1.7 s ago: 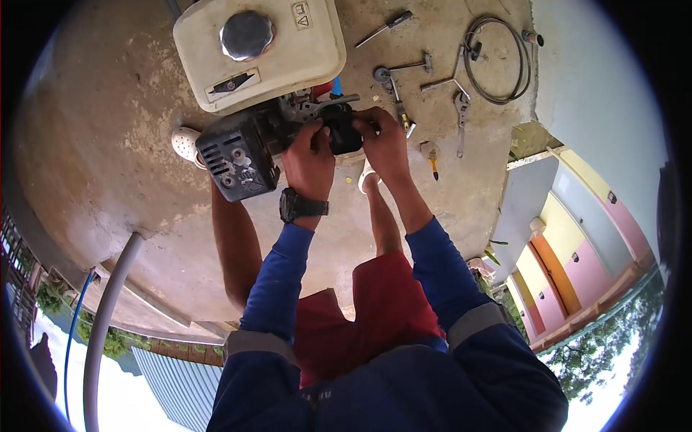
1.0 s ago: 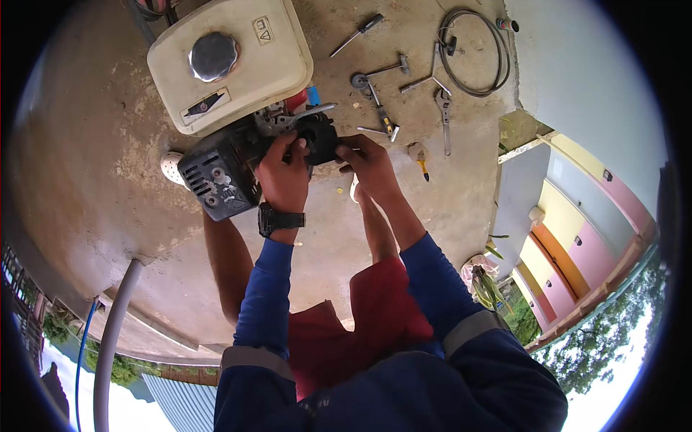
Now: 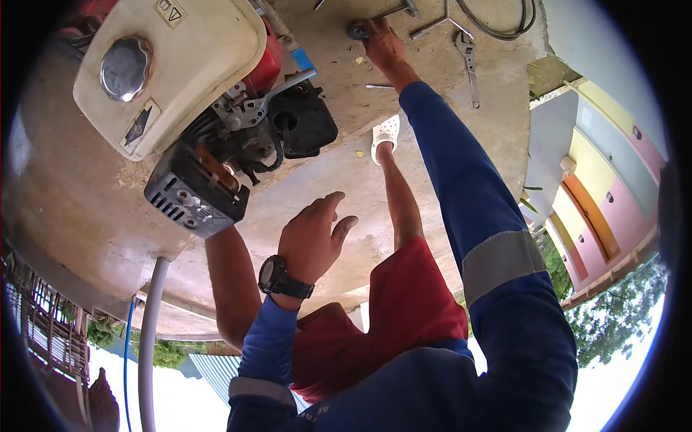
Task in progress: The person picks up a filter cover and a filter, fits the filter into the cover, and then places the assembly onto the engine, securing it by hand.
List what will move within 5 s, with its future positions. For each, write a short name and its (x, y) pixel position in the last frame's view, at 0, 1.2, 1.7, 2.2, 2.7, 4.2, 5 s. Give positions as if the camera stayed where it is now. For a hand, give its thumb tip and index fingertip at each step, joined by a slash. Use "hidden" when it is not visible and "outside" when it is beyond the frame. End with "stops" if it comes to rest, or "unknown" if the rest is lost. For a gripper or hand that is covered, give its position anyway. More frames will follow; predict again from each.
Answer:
black plastic air filter cover: hidden hidden (321, 150) (342, 144) (338, 143) (334, 141) (392, 246)
left hand: (355, 218)/(341, 194) (350, 208)/(338, 188) (350, 206)/(338, 188) (354, 204)/(340, 185) (352, 206)/(338, 184) (350, 206)/(337, 185) (379, 264)/(337, 234)
right hand: (361, 36)/(362, 18) (313, 131)/(318, 115) (334, 140)/(339, 125) (355, 142)/(358, 121) (350, 140)/(355, 121) (346, 135)/(353, 116) (406, 243)/(392, 213)

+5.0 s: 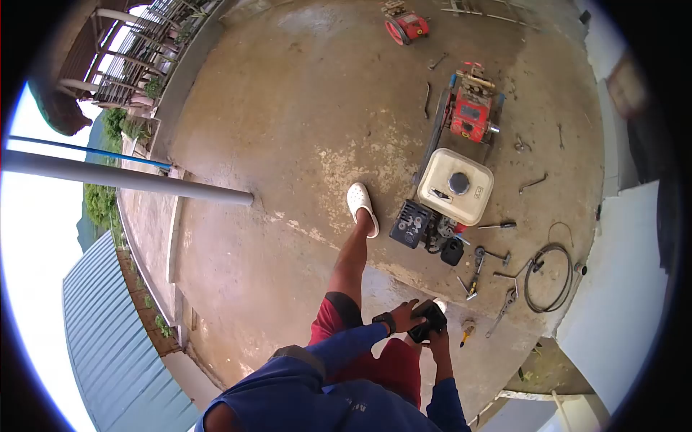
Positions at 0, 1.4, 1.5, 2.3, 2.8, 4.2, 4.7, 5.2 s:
black plastic air filter cover: (427, 322) (439, 352) (442, 350) (443, 362) (444, 347) (457, 356) (459, 361) (460, 361)
left hand: (423, 317)/(417, 295) (420, 357)/(435, 338) (422, 357)/(438, 340) (424, 365)/(434, 343) (424, 361)/(429, 327) (438, 366)/(446, 330) (441, 373)/(447, 336) (441, 373)/(450, 339)
right hand: (431, 328)/(436, 313) (442, 366)/(471, 333) (444, 365)/(476, 332) (448, 372)/(472, 339) (470, 353)/(467, 333) (480, 360)/(468, 337) (480, 368)/(474, 343) (481, 368)/(477, 341)

